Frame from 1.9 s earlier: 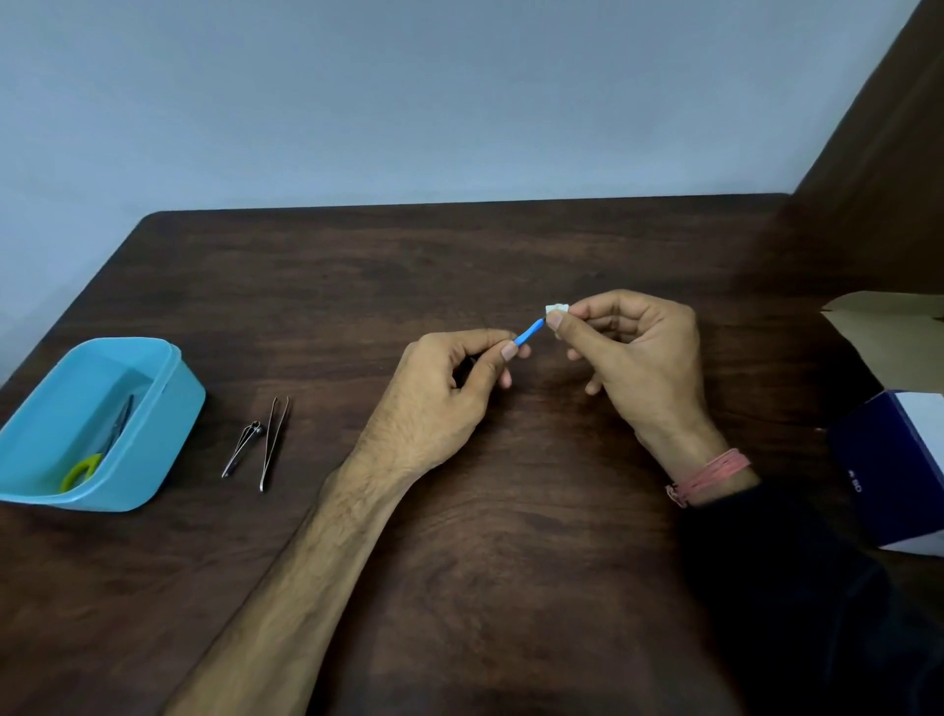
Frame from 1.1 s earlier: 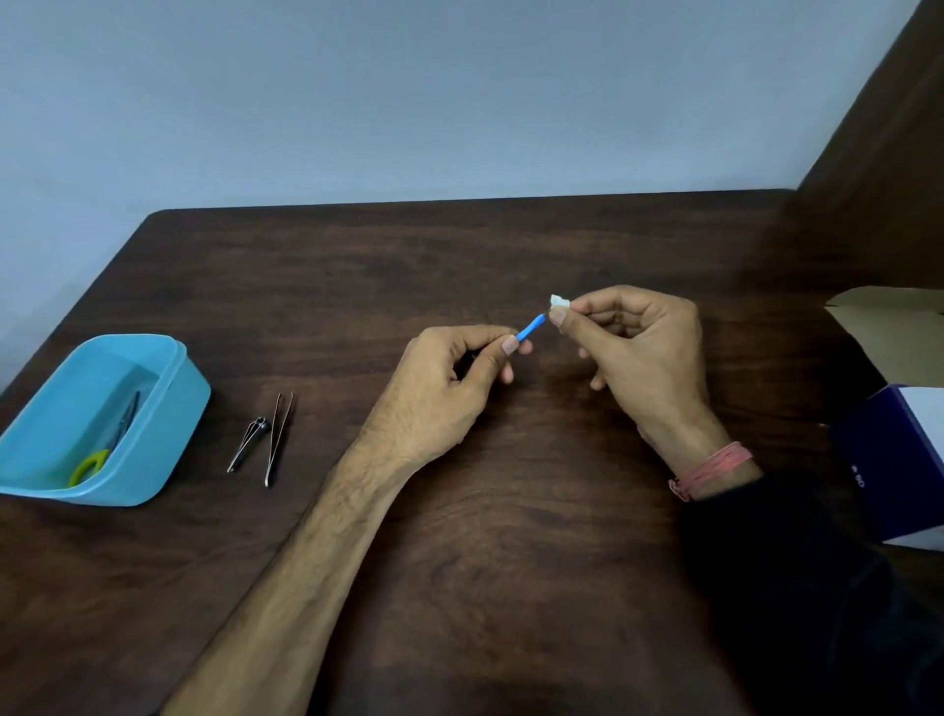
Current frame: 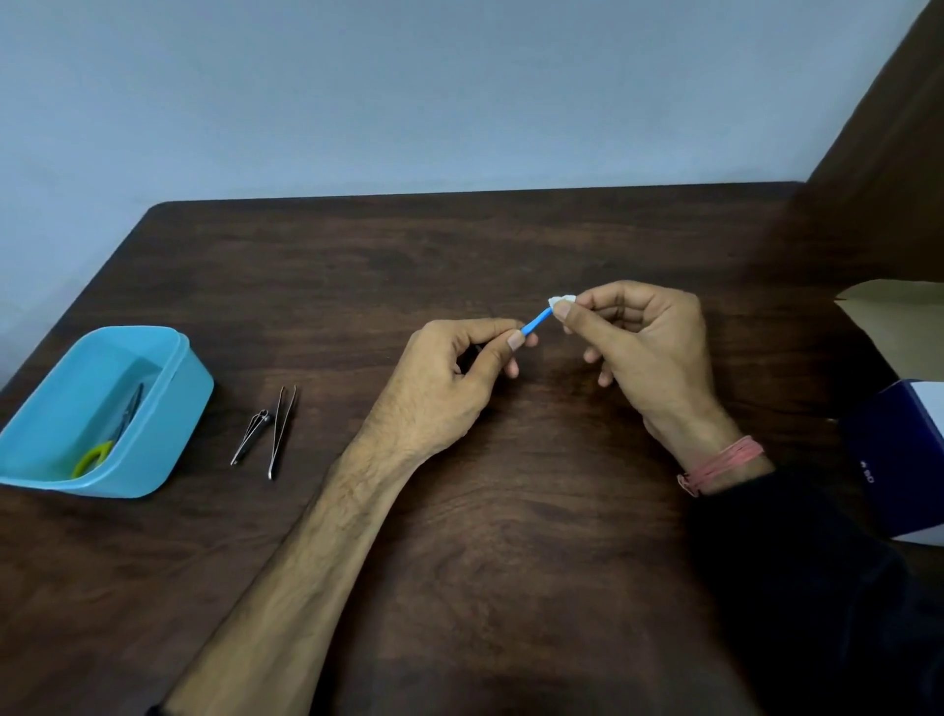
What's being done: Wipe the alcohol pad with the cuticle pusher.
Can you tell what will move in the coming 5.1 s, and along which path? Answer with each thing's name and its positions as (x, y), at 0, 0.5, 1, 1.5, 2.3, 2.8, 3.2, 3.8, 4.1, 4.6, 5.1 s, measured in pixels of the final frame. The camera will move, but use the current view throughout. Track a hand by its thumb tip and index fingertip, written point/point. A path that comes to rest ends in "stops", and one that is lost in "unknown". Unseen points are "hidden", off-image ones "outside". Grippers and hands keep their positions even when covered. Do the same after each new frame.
white alcohol pad: (561, 301) (569, 289) (550, 303) (554, 306) (548, 306) (539, 316) (543, 311) (543, 311) (541, 312) (550, 303) (550, 300)
left hand: (507, 334)/(527, 342) (497, 320)/(520, 336) (501, 321)/(527, 334) (504, 325)/(528, 327) (506, 327)/(530, 327) (507, 327)/(531, 328) (511, 331)/(531, 320) (515, 346)/(530, 326) (516, 343)/(531, 326) (516, 342)/(531, 323) (510, 346)/(533, 317)
right hand: (562, 302)/(574, 315) (573, 291)/(586, 303) (556, 308)/(563, 316) (555, 309)/(560, 320) (553, 309)/(560, 319) (549, 315)/(556, 326) (550, 314)/(560, 324) (550, 311)/(560, 321) (549, 312)/(559, 320) (558, 303)/(568, 315) (558, 301)/(568, 312)

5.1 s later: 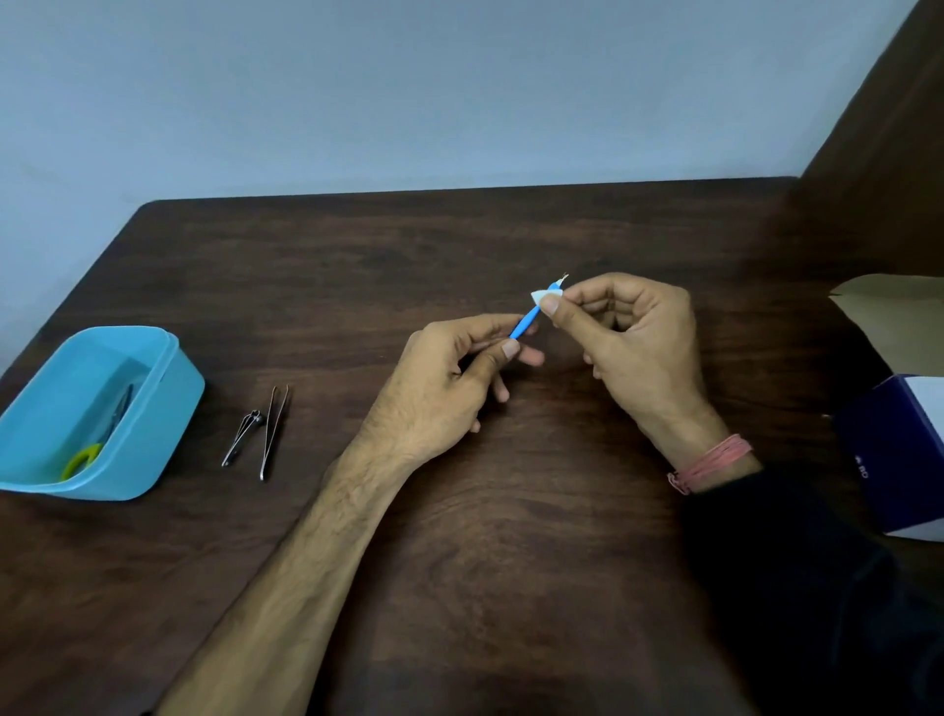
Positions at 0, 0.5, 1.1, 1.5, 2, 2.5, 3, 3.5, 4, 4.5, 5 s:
white alcohol pad: (544, 297) (548, 295) (545, 297) (550, 293) (539, 303) (534, 309) (533, 312) (530, 315) (534, 307) stops
left hand: (504, 344)/(527, 315) (506, 343)/(524, 325) (505, 344)/(524, 322) (506, 344)/(523, 328) (503, 344)/(523, 325) (505, 346)/(525, 326) (504, 345)/(523, 326) (508, 341)/(526, 316) (504, 347)/(530, 311) (504, 332)/(521, 303) (517, 350)/(516, 337)
right hand: (552, 298)/(562, 309) (555, 294)/(565, 306) (552, 298)/(563, 308) (556, 295)/(567, 306) (544, 306)/(552, 310) (542, 307)/(548, 309) (539, 308)/(544, 312) (535, 314)/(543, 316) (540, 308)/(550, 311) stops

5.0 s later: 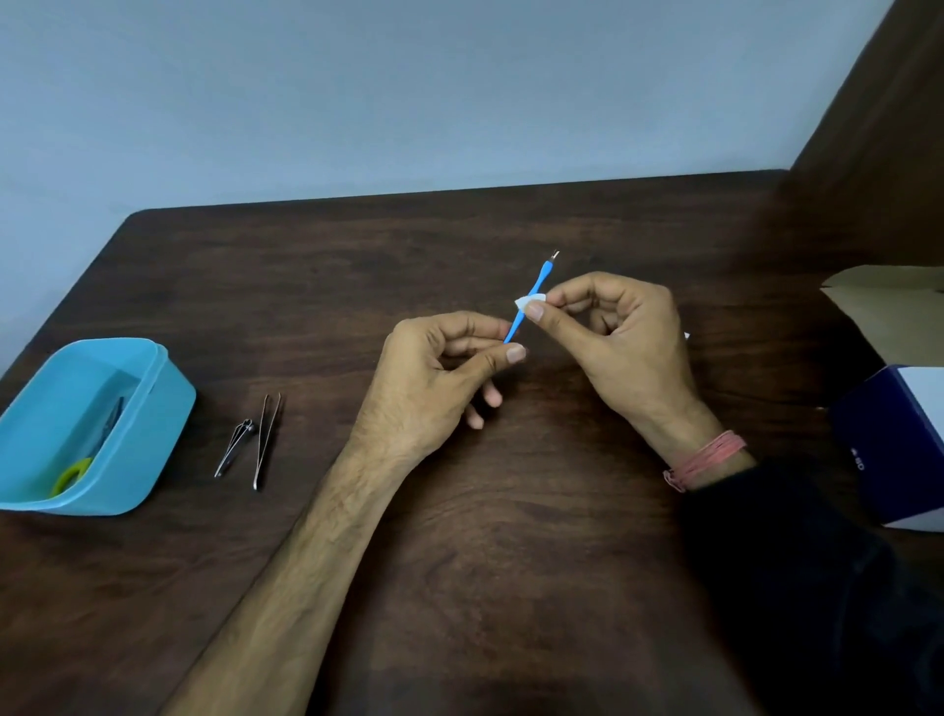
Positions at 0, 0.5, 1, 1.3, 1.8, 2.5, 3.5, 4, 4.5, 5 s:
white alcohol pad: (529, 303) (528, 308) (529, 304) (526, 308) (519, 318) (513, 326) (514, 328) (505, 344) (510, 338) (513, 330)
left hand: (510, 351)/(509, 338) (494, 348)/(510, 331) (496, 341)/(512, 325) (501, 344)/(515, 330) (501, 346)/(515, 331) (493, 351)/(520, 319) (502, 350)/(524, 335) (496, 355)/(527, 323) (500, 340)/(522, 325) (498, 341)/(519, 335)
right hand: (536, 303)/(549, 310) (537, 307)/(547, 312) (534, 308)/(545, 313) (531, 312)/(542, 317) (529, 319)/(538, 322) (519, 331)/(533, 334) (526, 331)/(538, 336) (513, 341)/(526, 345) (520, 341)/(528, 341) (521, 330)/(534, 339)

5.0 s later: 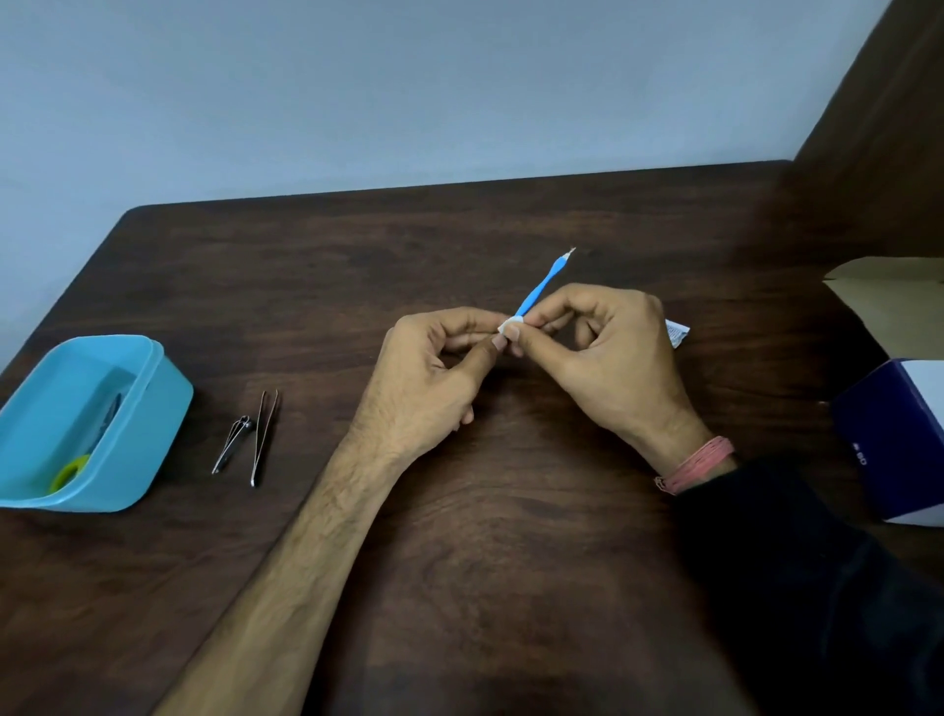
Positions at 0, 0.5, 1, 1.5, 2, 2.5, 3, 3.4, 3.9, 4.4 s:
blue cuticle pusher: (531, 298) (529, 294) (535, 312) (539, 315) (532, 304) (528, 307) (532, 316) (535, 312) (530, 319) (524, 307)
white alcohol pad: (509, 325) (519, 309) (566, 268) (562, 269) (559, 269) (553, 274) (569, 263) (571, 258) (559, 266) (561, 266)
left hand: (494, 336)/(515, 330) (490, 336)/(508, 329) (502, 354)/(519, 346) (521, 368)/(515, 345) (502, 338)/(520, 335) (507, 340)/(517, 336) (502, 345)/(521, 340) (507, 344)/(528, 332) (507, 345)/(524, 349) (499, 333)/(522, 333)
right hand: (517, 325)/(530, 333) (529, 307)/(541, 314) (571, 274)/(579, 284) (569, 274)/(572, 285) (563, 277)/(557, 278) (559, 280)/(555, 279) (582, 266)/(575, 276) (585, 264)/(577, 269) (567, 277)/(571, 281) (568, 273)/(572, 278)

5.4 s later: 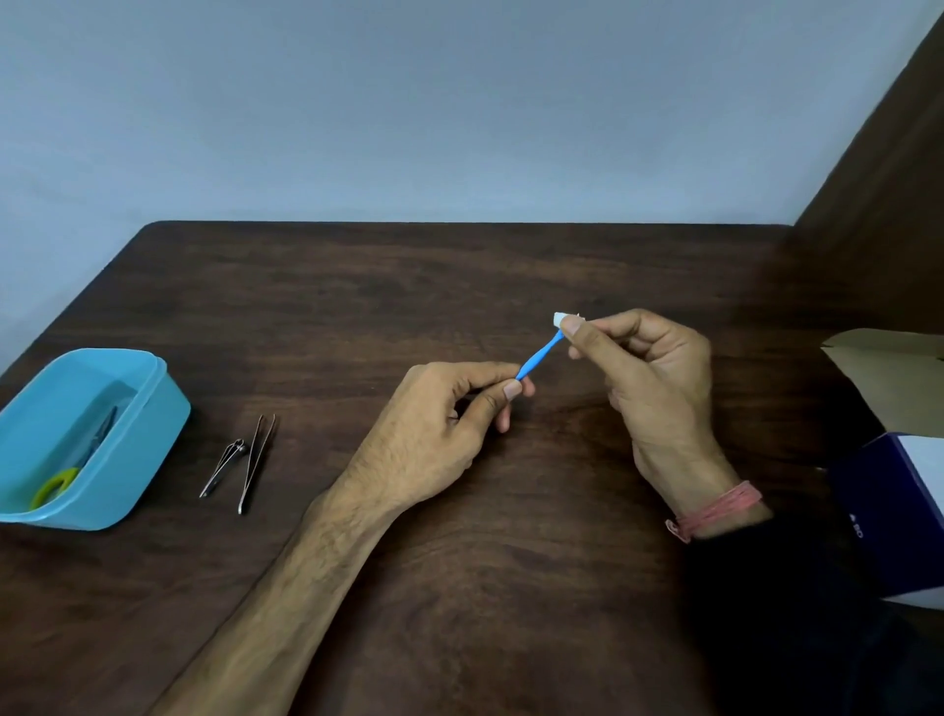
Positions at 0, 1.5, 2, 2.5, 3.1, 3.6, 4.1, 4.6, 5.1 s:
white alcohol pad: (563, 319) (556, 319) (560, 317) (555, 323) (543, 331) (537, 333) (530, 341) (545, 331) (551, 324)
right hand: (571, 324)/(580, 338) (560, 327)/(575, 336) (561, 325)/(575, 336) (559, 327)/(570, 338) (550, 333)/(563, 345) (549, 332)/(559, 340) (543, 334)/(555, 343) (553, 327)/(567, 338) (558, 324)/(572, 334)

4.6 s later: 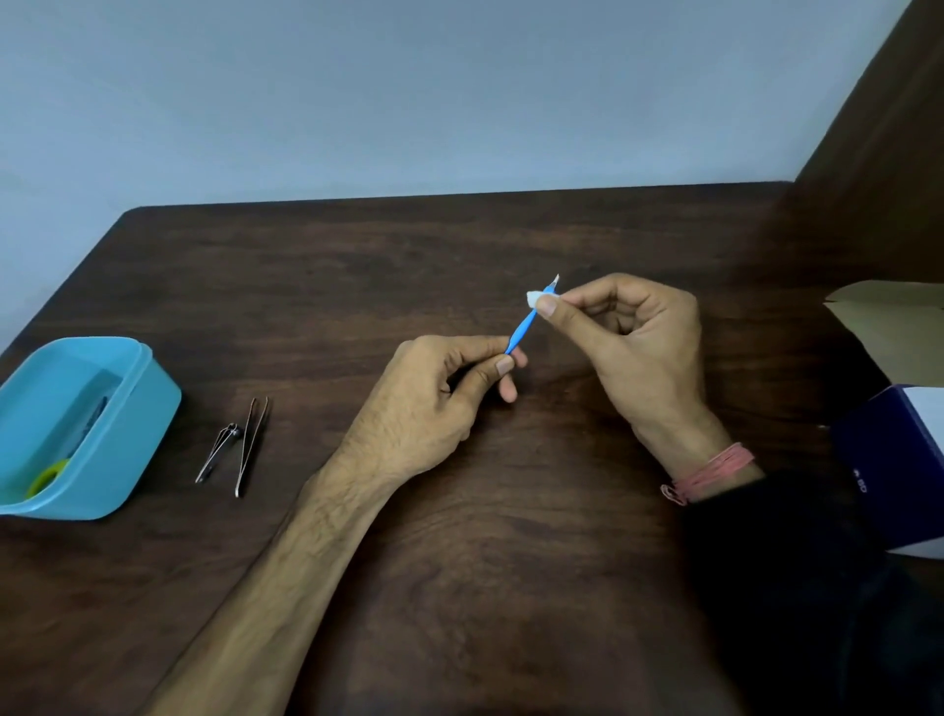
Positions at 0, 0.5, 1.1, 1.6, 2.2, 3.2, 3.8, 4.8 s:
white alcohol pad: (538, 298) (544, 291) (537, 296) (536, 300) (559, 282) (534, 303) (536, 308) (541, 302)
left hand: (496, 357)/(517, 364) (498, 355)/(518, 361) (495, 354)/(517, 354) (496, 352)/(519, 357) (499, 357)/(519, 364) (495, 353)/(518, 359) (497, 352)/(520, 352) (506, 348)/(530, 350)
right hand: (547, 294)/(562, 305) (551, 290)/(567, 301) (550, 295)/(562, 309) (548, 297)/(563, 310) (562, 281)/(576, 295) (541, 305)/(554, 314) (540, 310)/(549, 319) (547, 304)/(537, 312)

